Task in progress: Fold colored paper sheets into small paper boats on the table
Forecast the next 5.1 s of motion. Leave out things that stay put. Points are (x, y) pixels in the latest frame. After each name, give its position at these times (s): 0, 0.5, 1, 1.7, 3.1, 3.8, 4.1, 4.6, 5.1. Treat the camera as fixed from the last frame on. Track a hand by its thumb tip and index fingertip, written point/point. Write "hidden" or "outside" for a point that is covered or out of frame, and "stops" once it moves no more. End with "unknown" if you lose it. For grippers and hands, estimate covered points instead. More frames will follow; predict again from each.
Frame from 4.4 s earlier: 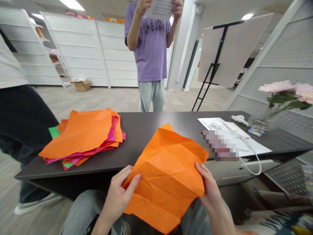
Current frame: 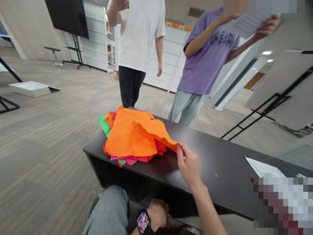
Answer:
orange paper sheet: (156, 132) (213, 148) (199, 180) (202, 201) (200, 165) (196, 172) (198, 172) (196, 175) (199, 173)
left hand: (177, 227)/(173, 216) (181, 232)/(182, 225) outside (182, 194)/(187, 189) (200, 191)/(202, 181) (196, 187)/(196, 182) (195, 186)/(199, 175) (194, 185)/(186, 163) (202, 195)/(202, 183)
right hand: (178, 147)/(173, 149) (241, 180)/(239, 181) (248, 190)/(239, 189) (229, 198)/(217, 191) (222, 190)/(216, 191) (210, 188)/(205, 174) (203, 187)/(198, 171) (209, 186)/(209, 173) (211, 188)/(213, 176)

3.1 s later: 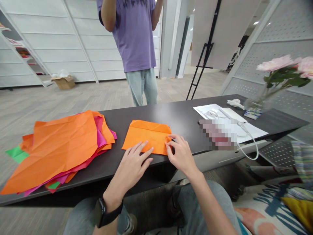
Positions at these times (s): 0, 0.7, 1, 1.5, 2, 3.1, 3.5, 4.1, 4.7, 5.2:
orange paper sheet: (148, 136) (147, 144) (148, 143) (148, 146) (149, 144) (146, 147) (147, 145) (148, 145) (150, 143) (150, 150)
left hand: (150, 159)/(152, 149) (146, 158)/(148, 153) (148, 157)/(151, 145) (148, 156)/(139, 141) (153, 161)/(153, 151) (137, 160)/(140, 157) (135, 148)/(131, 151) (142, 156)/(145, 153) (141, 172)/(145, 155) (143, 166)/(146, 155)
right hand: (169, 146)/(166, 149) (161, 150)/(158, 141) (153, 153)/(150, 142) (158, 150)/(160, 138) (161, 150)/(165, 138) (166, 163)/(158, 151) (165, 148)/(164, 153) (165, 147)/(162, 148) (159, 160)/(155, 149) (163, 153)/(160, 147)

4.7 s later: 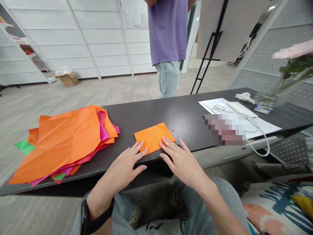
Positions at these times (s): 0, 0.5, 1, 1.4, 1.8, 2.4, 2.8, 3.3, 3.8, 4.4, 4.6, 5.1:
orange paper sheet: (154, 138) (154, 144) (155, 143) (157, 147) (160, 143) (160, 137) (162, 146) (152, 138) (150, 136) (149, 136) (151, 138) (152, 142)
left hand: (145, 166)/(149, 150) (147, 160)/(150, 149) (146, 155)/(145, 139) (145, 156)/(145, 144) (145, 152)/(147, 144) (147, 152)/(151, 152) (148, 160)/(154, 151) (151, 158)/(152, 151) (144, 148)/(149, 145) (153, 156)/(156, 150) (151, 164)/(156, 151) (139, 153)/(141, 149)
right hand: (163, 155)/(159, 143) (167, 148)/(164, 142) (167, 148)/(167, 135) (172, 141)/(170, 139) (175, 139)/(173, 136) (177, 142)/(185, 148) (188, 141)/(180, 141) (168, 159)/(162, 151) (167, 142)/(165, 143) (158, 151)/(153, 142) (158, 152)/(155, 144) (160, 155)/(155, 146)

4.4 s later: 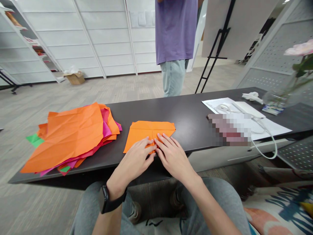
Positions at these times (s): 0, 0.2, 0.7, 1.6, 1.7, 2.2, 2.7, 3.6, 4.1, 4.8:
orange paper sheet: (150, 134) (152, 136) (153, 140) (153, 139) (154, 139) (154, 136) (155, 138) (158, 143) stops
left hand: (153, 153)/(157, 148) (152, 161)/(156, 149) (139, 150)/(142, 147) (154, 152)/(156, 144) (154, 153)/(157, 143) (158, 154)/(159, 144) (160, 158)/(162, 145) (156, 154)/(151, 137) (154, 155)/(157, 145) (158, 153)/(161, 147)
right hand: (158, 149)/(154, 140) (158, 150)/(156, 142) (160, 153)/(155, 144) (157, 158)/(155, 144) (159, 154)/(155, 143) (162, 149)/(157, 142) (169, 136)/(167, 124) (172, 139)/(167, 141) (173, 137)/(171, 137) (174, 138)/(169, 140)

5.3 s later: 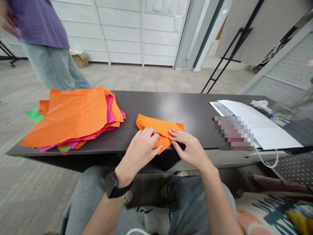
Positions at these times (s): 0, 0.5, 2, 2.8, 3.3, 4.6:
orange paper sheet: (161, 131) (160, 132) (156, 134) (157, 136) (159, 136) (157, 130)
left hand: (159, 145)/(159, 140) (154, 144)/(150, 132) (136, 129)/(130, 123) (140, 129)/(134, 123) (143, 130)/(142, 125) (146, 137)/(148, 135)
right hand: (174, 142)/(166, 140) (172, 141)/(166, 139) (184, 137)/(188, 138) (185, 131)/(184, 134) (185, 130)/(183, 130) (174, 153)/(172, 136)

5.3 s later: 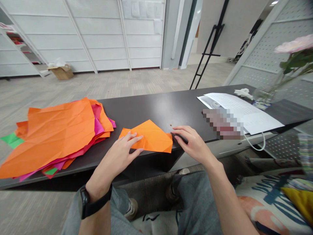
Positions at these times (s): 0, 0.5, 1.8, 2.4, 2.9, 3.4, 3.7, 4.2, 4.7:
orange paper sheet: (148, 138) (147, 137) (150, 134) (146, 135) (143, 134) (143, 134) (144, 134) (146, 133) (148, 134)
left hand: (141, 148)/(142, 138) (146, 155)/(145, 142) (134, 139)/(139, 137) (126, 140)/(130, 139) (124, 142)/(126, 141) (124, 141)/(125, 140) (134, 141)/(133, 130) (135, 141)/(131, 128) (136, 140)/(134, 137)
right hand: (177, 136)/(170, 134) (170, 149)/(163, 144) (169, 136)/(166, 138) (169, 135)/(168, 134) (144, 157)/(139, 145) (165, 144)/(160, 136) (166, 140)/(163, 141) (169, 139)/(166, 131) (171, 139)/(168, 131)

